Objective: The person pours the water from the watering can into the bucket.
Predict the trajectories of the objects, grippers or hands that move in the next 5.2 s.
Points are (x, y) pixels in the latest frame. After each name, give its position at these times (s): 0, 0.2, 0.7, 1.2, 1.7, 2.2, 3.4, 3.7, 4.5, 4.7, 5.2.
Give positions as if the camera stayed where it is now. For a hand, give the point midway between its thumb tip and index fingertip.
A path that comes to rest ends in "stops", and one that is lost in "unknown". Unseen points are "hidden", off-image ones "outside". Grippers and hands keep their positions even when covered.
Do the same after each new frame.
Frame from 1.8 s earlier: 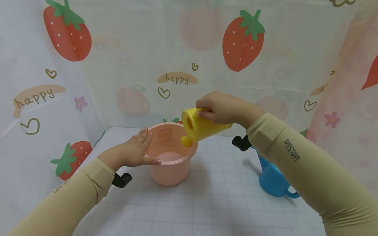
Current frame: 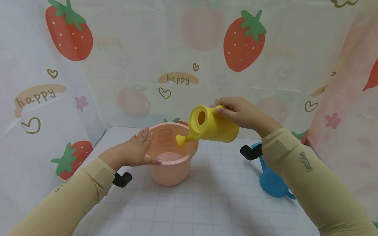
yellow watering can: (214, 125) (217, 126) (220, 131) (222, 136) (224, 140) (225, 145) (242, 153) (240, 158) (234, 163) (232, 163) (230, 164)
right hand: (211, 114) (216, 114) (221, 119) (229, 124) (236, 130) (241, 137) (256, 147) (254, 153) (245, 158) (244, 158) (241, 159)

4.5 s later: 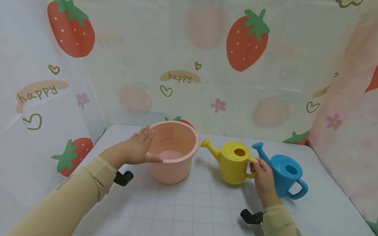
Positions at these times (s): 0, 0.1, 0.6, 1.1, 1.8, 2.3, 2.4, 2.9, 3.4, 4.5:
right hand: (246, 157) (245, 157) (242, 158) (241, 158) (242, 160) (243, 163) (243, 163) (243, 162) (246, 159) (264, 149)

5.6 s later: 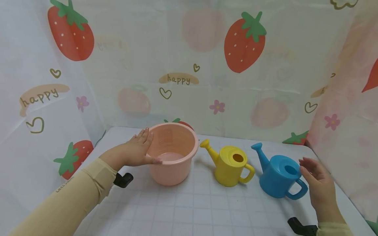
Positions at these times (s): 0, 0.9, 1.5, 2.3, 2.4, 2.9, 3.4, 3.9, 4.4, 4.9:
right hand: (291, 157) (296, 172) (290, 179) (289, 181) (288, 181) (287, 179) (286, 179) (285, 179) (284, 177) (285, 175)

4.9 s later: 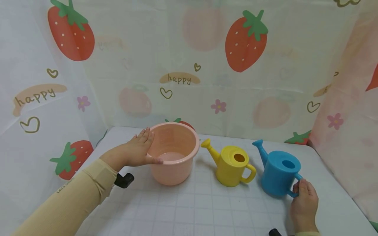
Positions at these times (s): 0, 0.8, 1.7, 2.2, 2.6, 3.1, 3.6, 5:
blue watering can: (281, 173) (283, 166) (284, 157) (284, 151) (280, 144) (270, 138) (256, 136) (222, 135)
right hand: (289, 176) (292, 169) (294, 160) (295, 153) (292, 146) (281, 139) (268, 136) (238, 132)

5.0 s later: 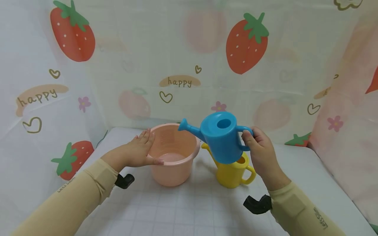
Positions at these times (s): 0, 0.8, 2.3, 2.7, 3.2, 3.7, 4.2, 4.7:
right hand: (238, 134) (235, 129) (232, 126) stops

